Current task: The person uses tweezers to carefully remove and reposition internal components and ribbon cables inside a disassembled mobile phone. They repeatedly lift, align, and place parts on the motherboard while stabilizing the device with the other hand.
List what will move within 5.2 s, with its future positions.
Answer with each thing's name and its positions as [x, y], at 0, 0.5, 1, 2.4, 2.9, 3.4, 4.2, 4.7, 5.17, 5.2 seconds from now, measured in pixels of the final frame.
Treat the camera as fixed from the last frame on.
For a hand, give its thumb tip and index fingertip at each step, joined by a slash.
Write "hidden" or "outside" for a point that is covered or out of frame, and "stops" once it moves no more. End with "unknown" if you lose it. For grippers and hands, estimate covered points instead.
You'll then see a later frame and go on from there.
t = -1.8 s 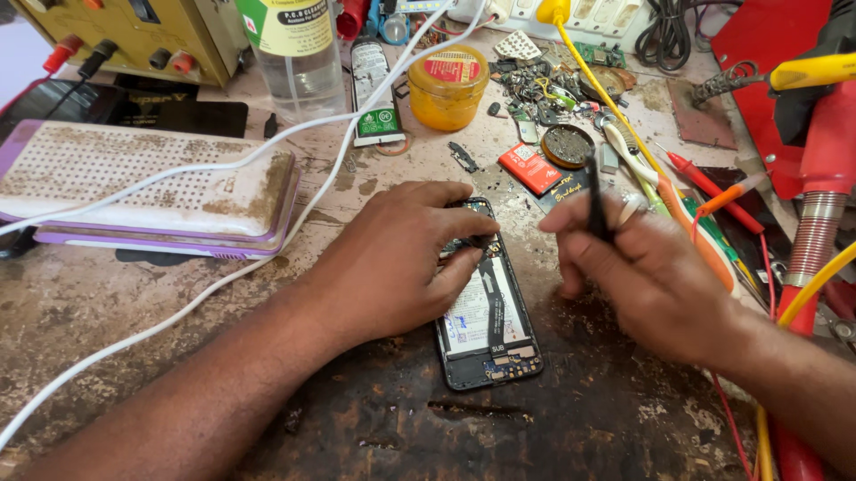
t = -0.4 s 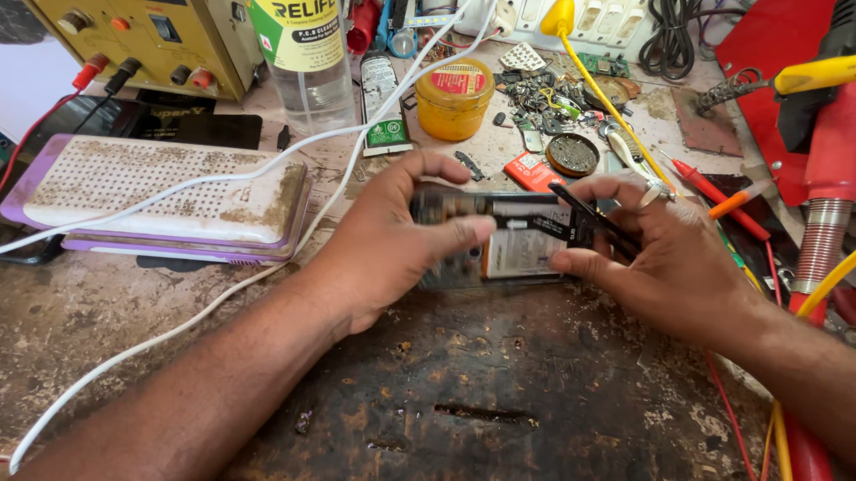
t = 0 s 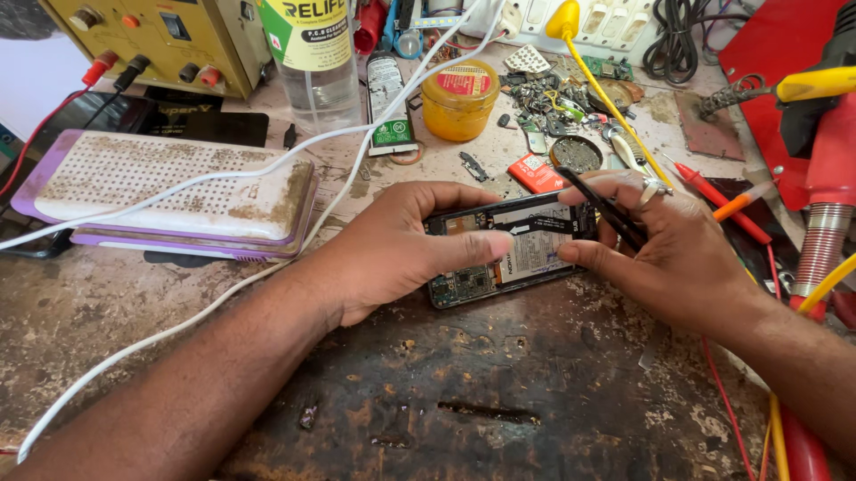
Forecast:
opened mobile phone: [508, 249] [511, 253] [523, 266] [522, 278] [518, 304] [518, 304] [512, 285] [515, 299] [493, 285] [494, 285]
black tweezers: [602, 207] [598, 212] [555, 316] [662, 250] [585, 231] [595, 190] [585, 233] [552, 266] hidden hidden
left hand: [499, 249]/[496, 215] [487, 243]/[500, 217] [495, 248]/[511, 229] [490, 256]/[510, 234] [456, 382]/[469, 203] [511, 412]/[417, 241] [448, 356]/[487, 197] [458, 406]/[461, 274] [452, 403]/[466, 285] [451, 404]/[458, 296]
right hand: [566, 252]/[571, 203] [563, 254]/[571, 205] [575, 294]/[515, 253] [607, 244]/[610, 208] [598, 276]/[581, 181] [611, 235]/[599, 178] [568, 242]/[553, 200] [535, 282]/[514, 243] [533, 341]/[489, 323] [535, 347]/[491, 331]

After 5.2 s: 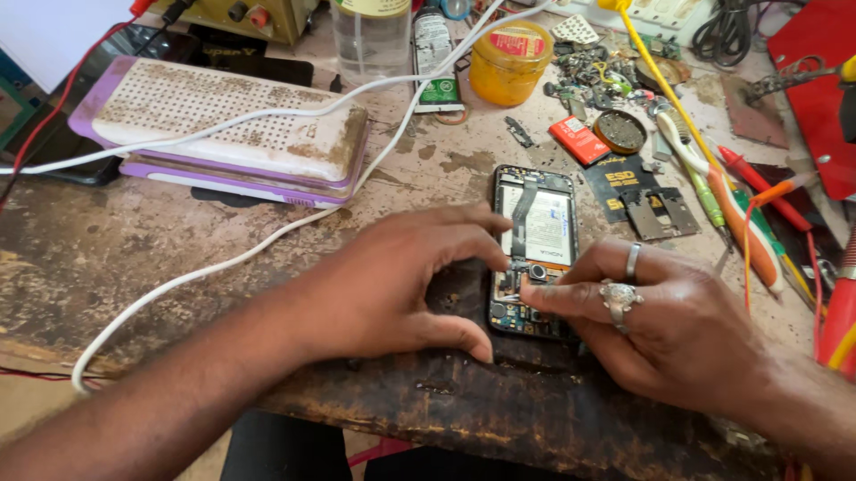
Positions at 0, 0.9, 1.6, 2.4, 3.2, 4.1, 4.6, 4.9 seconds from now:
black tweezers: hidden hidden hidden [672, 212] [642, 298] stops
small metal blade piece: hidden [659, 251] [659, 251] hidden [652, 268] hidden hidden hidden
left hand: [482, 366]/[494, 263] [493, 349]/[492, 271] [501, 343]/[490, 268] [499, 347]/[489, 195] [487, 343]/[480, 226] [503, 348]/[457, 141] stops
right hand: [566, 318]/[525, 299] [556, 328]/[510, 306] [554, 320]/[505, 292] [627, 199]/[634, 161] [656, 271]/[687, 252] [517, 184]/[516, 176] [501, 183]/[496, 174] [504, 184]/[499, 175]

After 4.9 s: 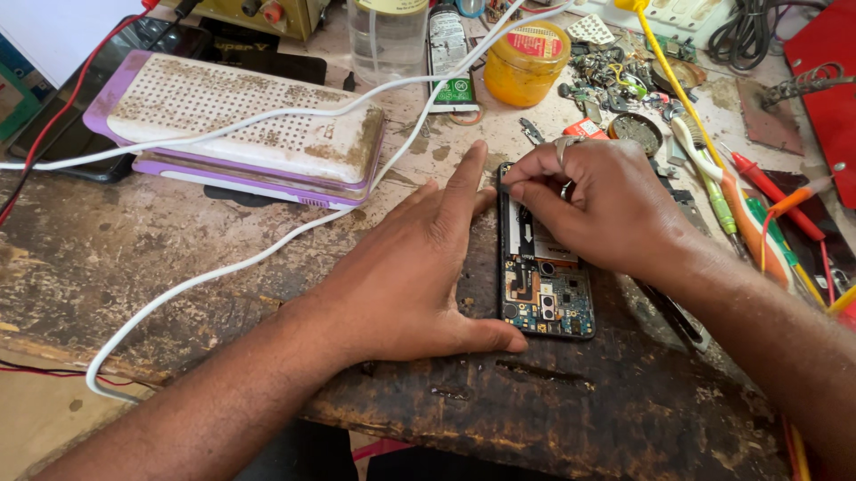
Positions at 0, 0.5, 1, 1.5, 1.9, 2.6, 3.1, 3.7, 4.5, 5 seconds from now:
right hand: [517, 187]/[512, 178] [559, 153]/[533, 145] [536, 178]/[517, 164] [521, 193]/[514, 185] [519, 203]/[511, 194] [520, 188]/[517, 179] [521, 174]/[521, 165] [517, 173]/[513, 163] [518, 202]/[515, 195] [520, 205]/[517, 198]

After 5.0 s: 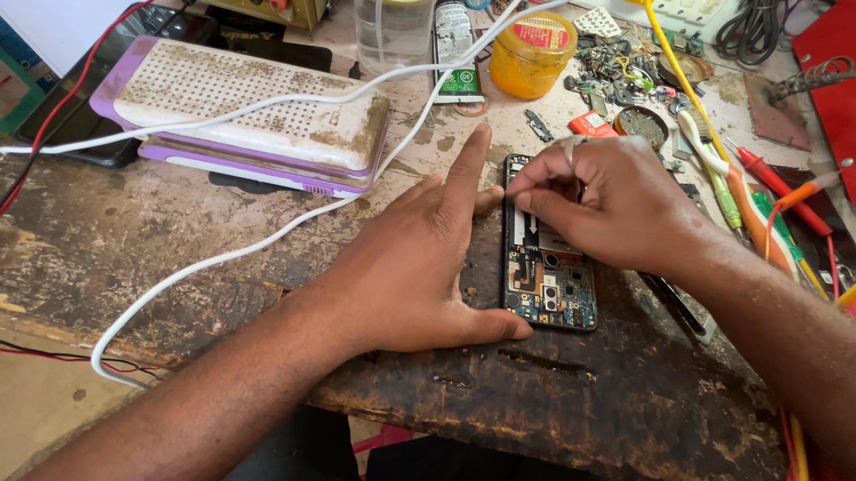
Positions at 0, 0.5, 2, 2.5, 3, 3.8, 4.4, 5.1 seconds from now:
left hand: [524, 329]/[469, 123] [522, 327]/[468, 122] [511, 332]/[501, 120] stops
right hand: [524, 198]/[520, 191] [523, 199]/[520, 192] [529, 205]/[524, 195] [526, 221]/[523, 213] [528, 219]/[525, 209] [526, 225]/[527, 218] [529, 234]/[526, 225] [532, 236]/[525, 222]

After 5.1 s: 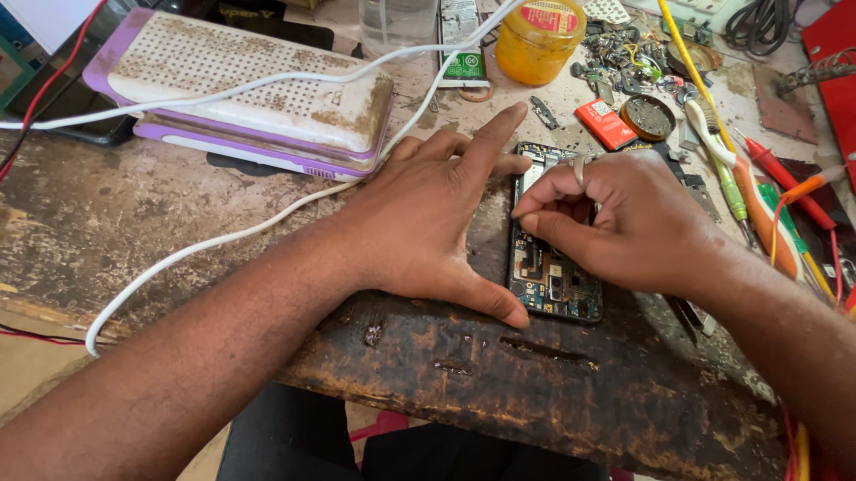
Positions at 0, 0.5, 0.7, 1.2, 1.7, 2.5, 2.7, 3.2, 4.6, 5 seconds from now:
small metal blade piece: hidden [540, 197] [592, 166] [651, 201] [659, 202] stops
flat silver pry tool: hidden [725, 297] [725, 297] [725, 297] [725, 297] [741, 206] [634, 203] [625, 309] [589, 365] [582, 367]
left hand: [516, 324]/[511, 103] [508, 330]/[517, 173] [508, 329]/[514, 218] [507, 325]/[509, 214] [496, 329]/[494, 196] [502, 337]/[509, 100] [505, 335]/[506, 92] [505, 336]/[515, 103] [521, 332]/[535, 99] [521, 335]/[528, 132]
right hand: [534, 225]/[527, 211] [558, 199]/[552, 187] [612, 176]/[610, 169] [649, 202]/[661, 188] [718, 246]/[716, 224] [736, 213]/[719, 197] [624, 209]/[606, 183] [571, 312]/[553, 283] [564, 344]/[548, 301] [572, 341]/[545, 298]

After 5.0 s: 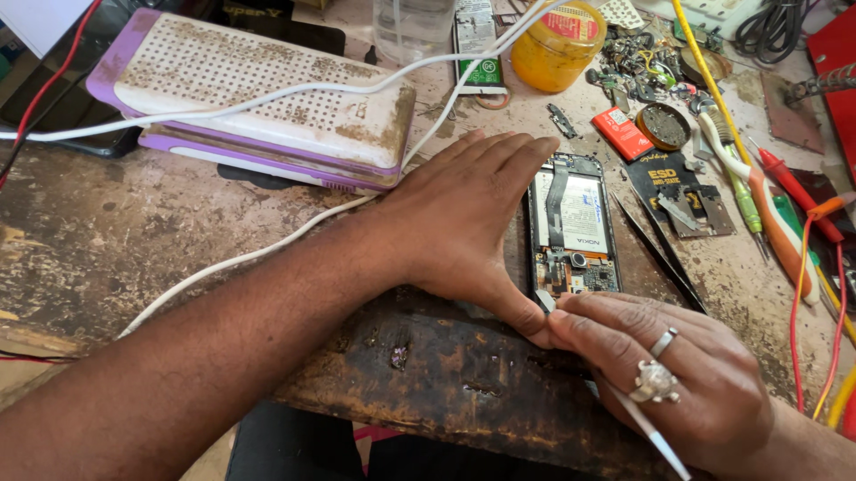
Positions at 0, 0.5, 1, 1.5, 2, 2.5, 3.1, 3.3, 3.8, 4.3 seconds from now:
flat silver pry tool: [621, 393] [627, 395] [602, 379] [635, 392] [655, 368] [649, 373] [615, 387] [646, 374] [631, 383] [645, 376]
left hand: [540, 348]/[544, 140] [541, 342]/[547, 133] [537, 344]/[532, 146] [542, 348]/[546, 113] [540, 346]/[541, 122] [540, 347]/[542, 120] [539, 346]/[543, 125] [540, 343]/[538, 124] [540, 347]/[542, 130] [540, 344]/[540, 131]
right hand: [593, 355]/[569, 313] [588, 352]/[573, 320] [580, 349]/[561, 304] [595, 349]/[575, 316] [587, 321]/[581, 311] [600, 320]/[575, 304] [585, 350]/[565, 312] [598, 329]/[575, 309] [597, 337]/[569, 307] [596, 322]/[574, 305]

